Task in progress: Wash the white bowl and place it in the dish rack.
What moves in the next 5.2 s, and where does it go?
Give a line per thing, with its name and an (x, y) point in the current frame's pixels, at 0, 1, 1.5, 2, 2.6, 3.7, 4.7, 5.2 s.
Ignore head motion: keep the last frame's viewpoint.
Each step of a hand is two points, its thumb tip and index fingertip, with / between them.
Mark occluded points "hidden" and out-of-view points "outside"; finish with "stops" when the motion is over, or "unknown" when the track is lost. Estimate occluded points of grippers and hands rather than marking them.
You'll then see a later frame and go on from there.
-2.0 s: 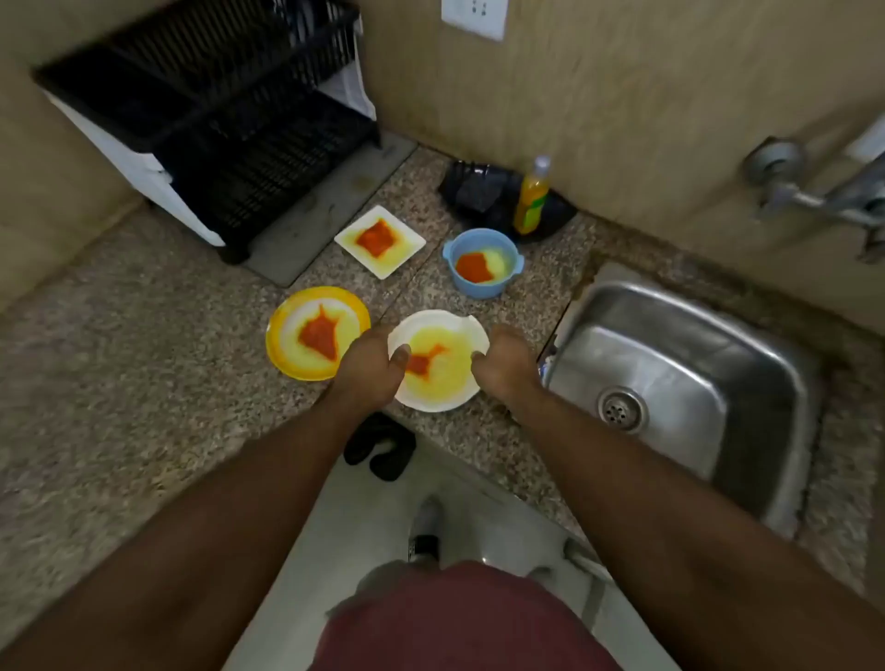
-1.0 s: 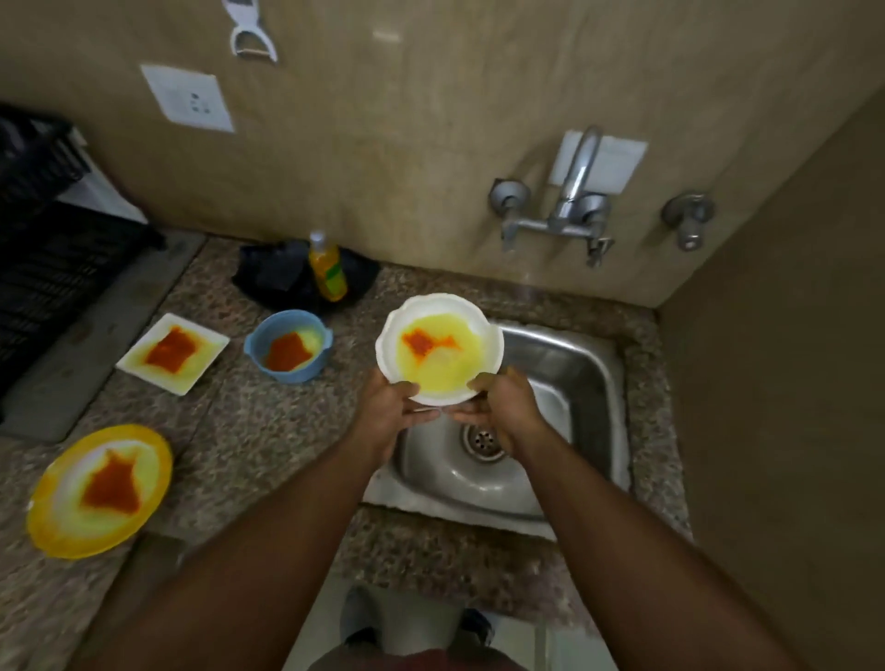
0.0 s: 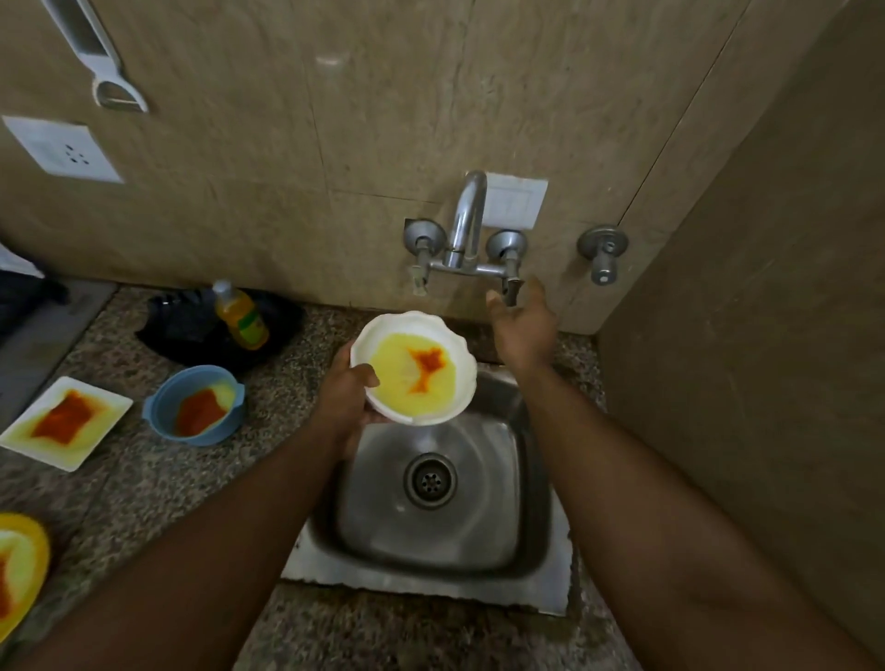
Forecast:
white scalloped bowl: (413, 368) (393, 360) (387, 368) (388, 351) (375, 353) (402, 367) (397, 372) (394, 385)
left hand: (378, 385)/(378, 340) (354, 368)/(354, 328) (344, 373)/(344, 337) (357, 371)/(346, 334) (320, 343)/(335, 352) (359, 320)/(361, 339) (354, 360)/(347, 364) (348, 373)/(344, 374)
right hand: (496, 291)/(521, 285) (422, 327)/(437, 346) (427, 372)/(420, 363) (428, 351)/(427, 349) (424, 335)/(422, 348) (420, 375)/(433, 374) (408, 414)/(424, 386) (450, 390)/(451, 379)

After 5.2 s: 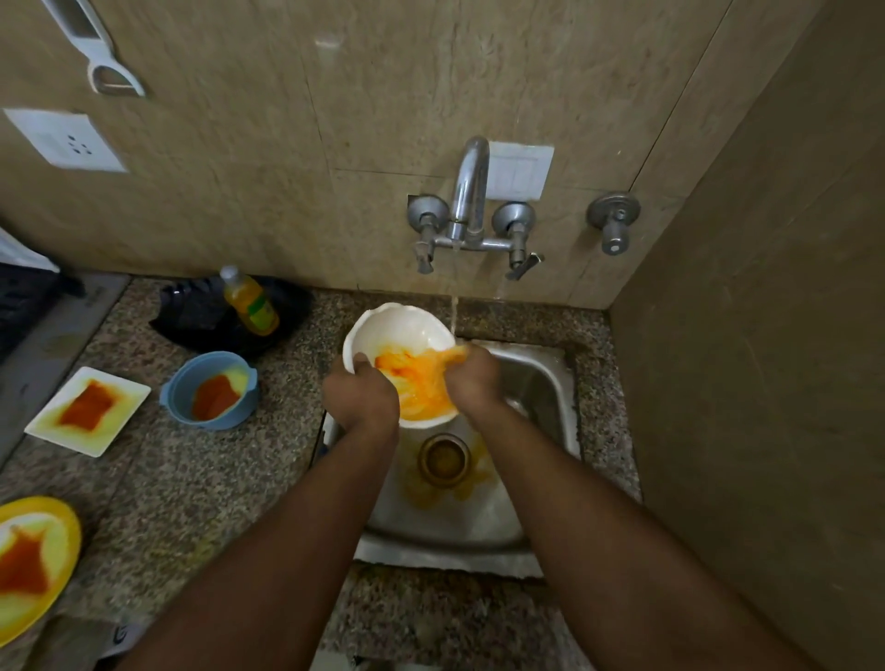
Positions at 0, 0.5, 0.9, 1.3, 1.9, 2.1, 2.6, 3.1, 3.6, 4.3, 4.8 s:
white scalloped bowl: (402, 364) (395, 343) (415, 350) (405, 363) (402, 365) (396, 360) (398, 357) (396, 367) (409, 355) (395, 341) (405, 345)
left hand: (355, 352)/(352, 354) (352, 340)/(344, 334) (398, 338)/(388, 342) (364, 331)/(347, 337) (359, 351)/(345, 342) (354, 350)/(338, 342) (359, 351)/(346, 348) (357, 366)/(346, 359) (395, 336)/(387, 344) (351, 343)/(350, 352) (348, 272)/(391, 295)
right hand: (459, 368)/(460, 357) (443, 338)/(449, 357) (462, 331)/(466, 357) (450, 377)/(448, 336) (426, 405)/(438, 354) (422, 383)/(428, 342) (400, 402)/(411, 377) (418, 415)/(421, 393) (441, 339)/(443, 350) (422, 362)/(429, 352) (436, 322)/(442, 331)

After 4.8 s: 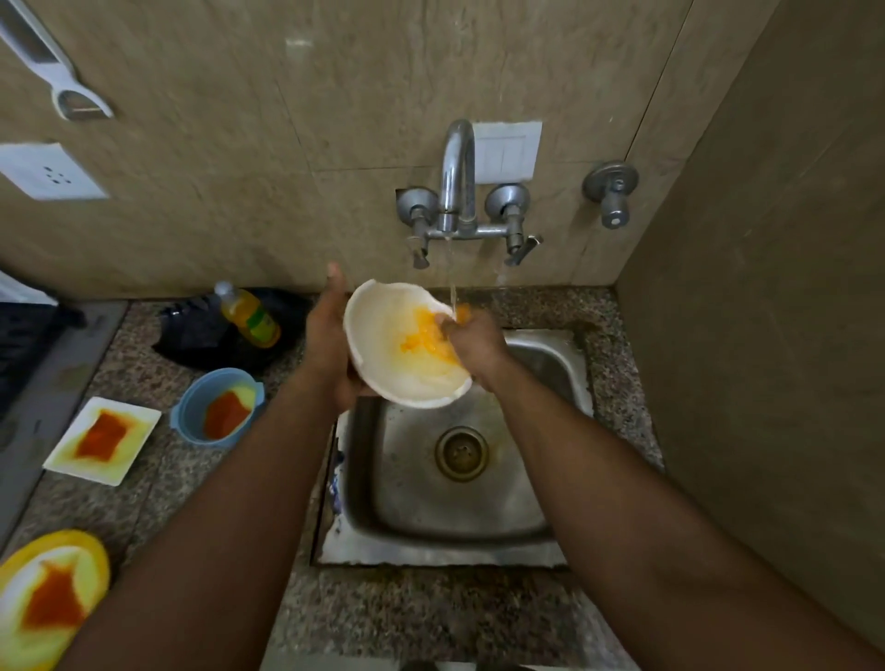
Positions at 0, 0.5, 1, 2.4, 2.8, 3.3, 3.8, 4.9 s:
white scalloped bowl: (408, 344) (406, 351) (408, 349) (448, 376) (452, 384) (426, 384) (447, 389) (471, 383)
left hand: (341, 276)/(388, 294) (381, 359)/(377, 350) (394, 378)/(384, 351) (410, 365)/(421, 370) (407, 370)/(424, 380) (402, 398)/(390, 381) (436, 424)/(411, 362) (474, 393)/(461, 348)
right hand: (438, 317)/(445, 326) (446, 333)/(458, 333) (450, 365)/(473, 331) (442, 412)/(440, 380) (441, 419)/(432, 395) (473, 410)/(463, 383) (475, 371)/(476, 369) (506, 374)/(515, 366)

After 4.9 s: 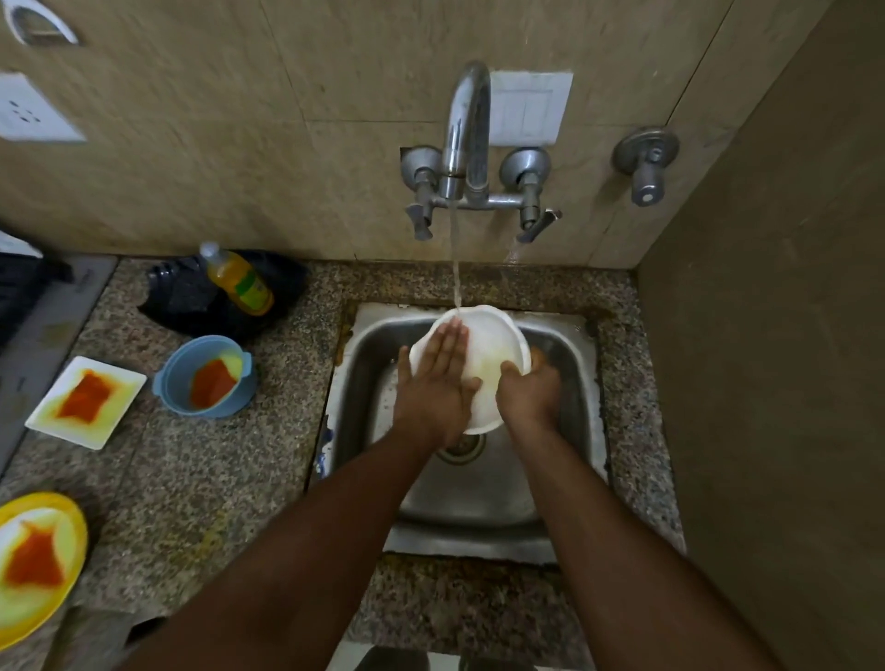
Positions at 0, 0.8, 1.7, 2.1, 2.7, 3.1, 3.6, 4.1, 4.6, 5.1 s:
white scalloped bowl: (470, 368) (457, 378) (445, 379) (411, 377) (418, 358) (431, 362) (429, 370) (441, 344) (477, 322) (469, 329)
left hand: (472, 379)/(462, 330) (424, 397)/(426, 373) (424, 402)/(418, 377) (404, 395)/(392, 376) (391, 362)/(393, 355) (418, 370)/(410, 338) (408, 378)/(396, 347) (424, 351)/(394, 337) (509, 354)/(489, 298) (442, 353)/(442, 297)
right hand: (509, 361)/(519, 353) (457, 374)/(517, 364) (423, 416)/(460, 380) (400, 394)/(418, 347) (420, 370)/(441, 323) (459, 314)/(471, 351) (465, 349)/(471, 363) (472, 339)/(480, 318) (524, 304)/(522, 294) (507, 318)/(513, 309)

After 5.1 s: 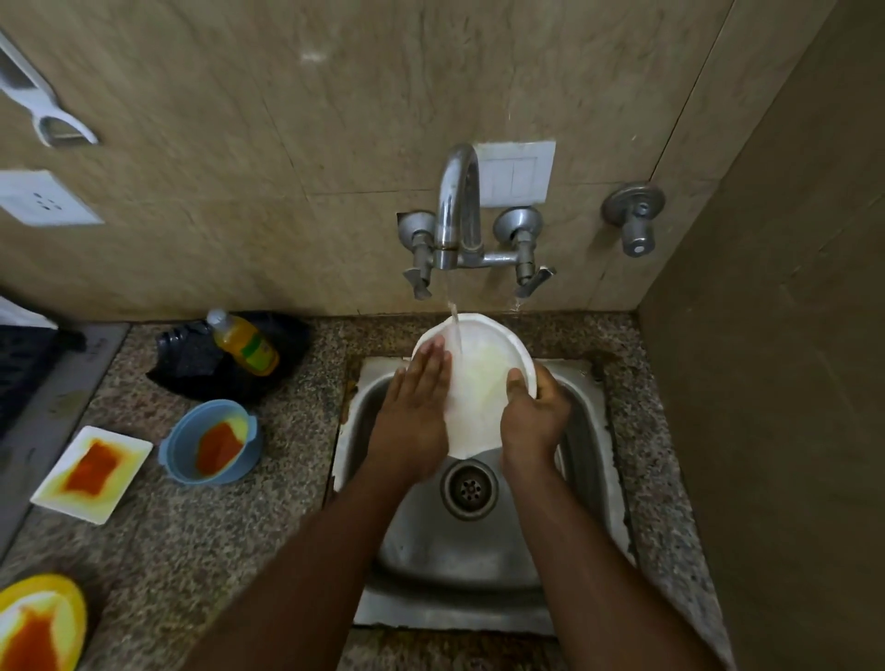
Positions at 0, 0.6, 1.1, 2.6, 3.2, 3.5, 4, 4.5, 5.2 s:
white scalloped bowl: (473, 385) (420, 387) (441, 429) (491, 371) (453, 407) (459, 387) (463, 404) (451, 412) (433, 411)
left hand: (447, 411)/(445, 354) (411, 397)/(400, 354) (418, 411)/(423, 401) (463, 394)/(459, 378) (427, 400)/(406, 389) (461, 336)/(490, 358) (451, 355)/(474, 365) (425, 362)/(450, 365) (404, 361)/(432, 362)
right hand: (510, 372)/(516, 362) (440, 339)/(456, 351) (429, 386)/(431, 394) (544, 366)/(550, 341) (501, 390)/(501, 373) (463, 387)/(476, 356) (466, 352)/(454, 325) (449, 341)/(442, 334) (437, 343)/(423, 330)

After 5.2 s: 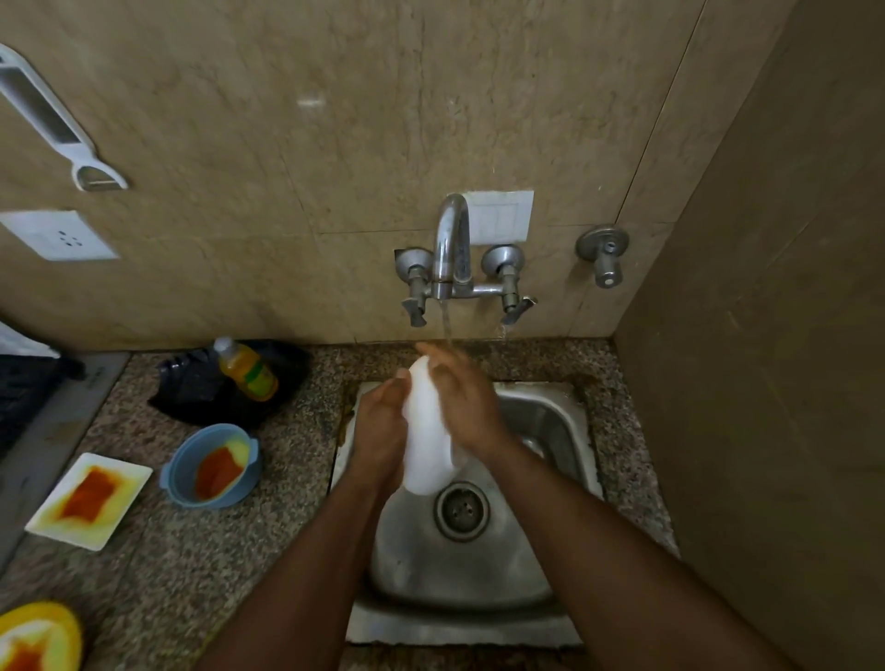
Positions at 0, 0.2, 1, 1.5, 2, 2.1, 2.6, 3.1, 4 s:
white scalloped bowl: (430, 426) (441, 430) (434, 423) (438, 422) (437, 423) (438, 426) (443, 413) (450, 405) (450, 448)
left hand: (404, 380)/(429, 381) (401, 385)/(419, 385) (408, 353)/(426, 374) (387, 363)/(410, 402) (403, 365)/(416, 405) (395, 369)/(420, 399) (394, 363)/(419, 391) (398, 372)/(410, 390) (447, 425)/(448, 413)
right hand: (433, 364)/(420, 353) (450, 345)/(447, 370) (435, 363)/(427, 343) (450, 345)/(443, 380) (438, 341)/(439, 360) (409, 360)/(438, 359) (460, 344)/(461, 366) (447, 325)/(464, 360) (469, 366)/(459, 371)

